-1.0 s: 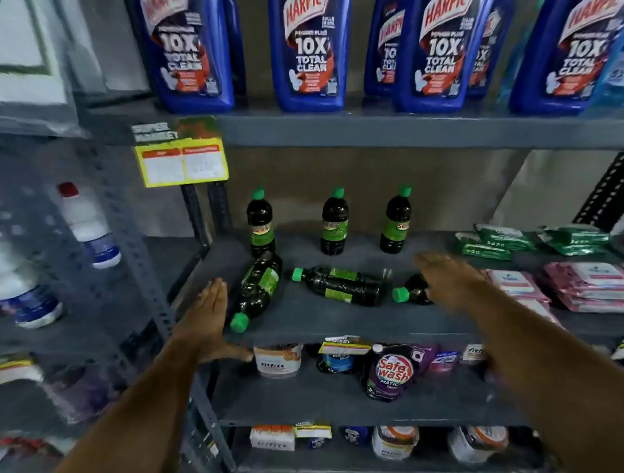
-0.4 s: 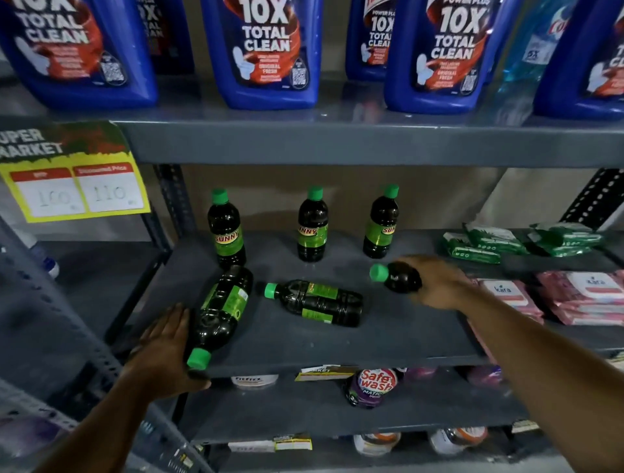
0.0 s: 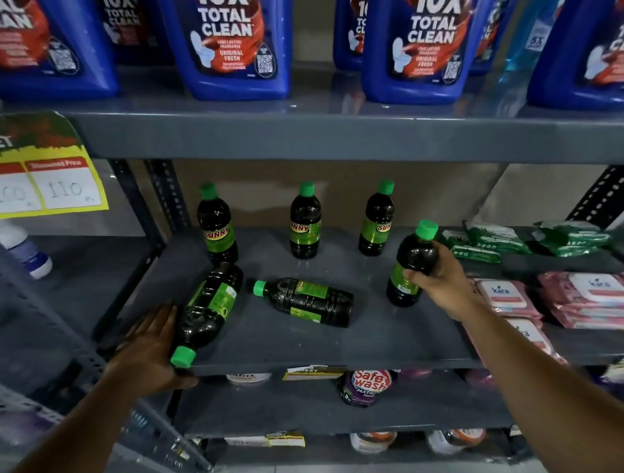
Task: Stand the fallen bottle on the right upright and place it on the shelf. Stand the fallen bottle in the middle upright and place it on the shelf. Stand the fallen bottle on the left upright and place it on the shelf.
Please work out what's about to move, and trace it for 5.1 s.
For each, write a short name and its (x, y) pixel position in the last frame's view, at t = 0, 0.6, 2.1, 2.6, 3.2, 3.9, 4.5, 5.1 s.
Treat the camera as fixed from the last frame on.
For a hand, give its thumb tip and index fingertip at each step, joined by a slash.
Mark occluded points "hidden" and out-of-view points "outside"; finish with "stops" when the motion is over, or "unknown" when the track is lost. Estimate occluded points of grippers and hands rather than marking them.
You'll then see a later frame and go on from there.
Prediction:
dark Sunny bottle with green cap: (307, 300) (307, 300) (297, 294) (314, 268) (315, 269) (313, 270) stops
right hand: (402, 277)/(414, 246) (389, 286)/(417, 256) (302, 316)/(301, 276) (306, 287)/(318, 256) (294, 299)/(325, 268) (298, 304)/(318, 271) (267, 322)/(292, 284) (220, 323)/(176, 306)

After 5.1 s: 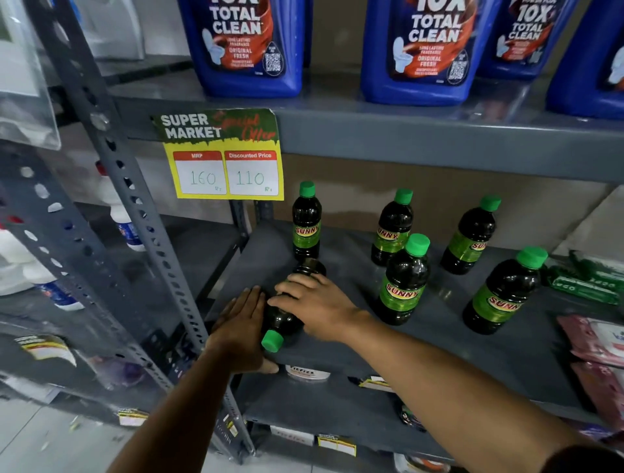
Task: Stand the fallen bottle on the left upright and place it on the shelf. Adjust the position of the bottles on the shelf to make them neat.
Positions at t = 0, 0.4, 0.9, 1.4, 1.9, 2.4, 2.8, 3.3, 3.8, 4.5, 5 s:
dark Sunny bottle with green cap: (504, 294) (504, 294) (504, 294) (504, 294) (504, 294) (504, 294) (504, 294) (504, 294) (504, 294) (506, 298) (512, 336)
dark Sunny bottle with green cap: (404, 282) (404, 282) (404, 282) (404, 282) (404, 282) (404, 282) (404, 282) (400, 290) (395, 320) stops
dark Sunny bottle with green cap: (293, 300) (301, 271) (299, 272) (297, 277) (295, 278) (281, 305) stops
left hand: (285, 362)/(264, 283) (283, 360)/(263, 285) (283, 360)/(263, 284) (283, 363)/(263, 284) (283, 363)/(263, 284) (284, 366)/(267, 285) (286, 364)/(266, 284) (286, 363)/(265, 285) (284, 368)/(267, 290) (283, 372)/(269, 296) (283, 372)/(266, 296)
right hand: (305, 317)/(269, 295) (288, 278)/(300, 250) (289, 293)/(306, 257) (290, 314)/(305, 275) (293, 313)/(305, 281) (282, 340)/(293, 301) (353, 326)/(393, 302) (380, 324)/(403, 296) (378, 361)/(392, 321) (473, 318)/(510, 301) (472, 356)/(519, 329)

